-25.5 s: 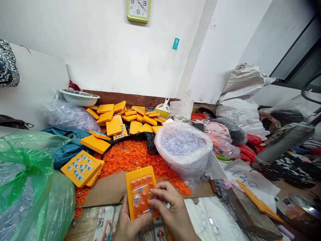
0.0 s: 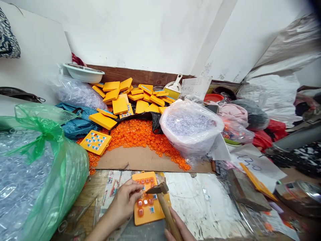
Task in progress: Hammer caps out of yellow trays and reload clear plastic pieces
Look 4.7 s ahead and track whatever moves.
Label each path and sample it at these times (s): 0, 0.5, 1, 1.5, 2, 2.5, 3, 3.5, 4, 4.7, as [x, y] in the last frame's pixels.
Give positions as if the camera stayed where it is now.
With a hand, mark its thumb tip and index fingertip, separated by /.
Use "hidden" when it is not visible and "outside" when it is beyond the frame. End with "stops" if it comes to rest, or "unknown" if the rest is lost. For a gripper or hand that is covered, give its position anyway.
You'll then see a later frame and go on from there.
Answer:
yellow plastic tray: [147, 197] [147, 197] [148, 197] [149, 197] [151, 198] [152, 198] [154, 204] [154, 203] [151, 198] [149, 194]
wooden-handled hammer: hidden hidden [172, 194] [167, 180] [167, 184] stops
clear plastic piece: hidden hidden hidden hidden hidden [150, 191] [153, 193] [152, 193] [148, 186] [147, 185]
clear plastic piece: hidden hidden hidden hidden hidden hidden hidden hidden [158, 205] [151, 203]
left hand: [140, 191]/[147, 191] [138, 192]/[145, 198] [133, 184]/[136, 181] [142, 186]/[132, 172] [150, 192]/[142, 180] [146, 190]/[140, 174] [149, 194]/[139, 181] [150, 186]/[145, 180] [147, 191]/[143, 178] [157, 206]/[136, 180]

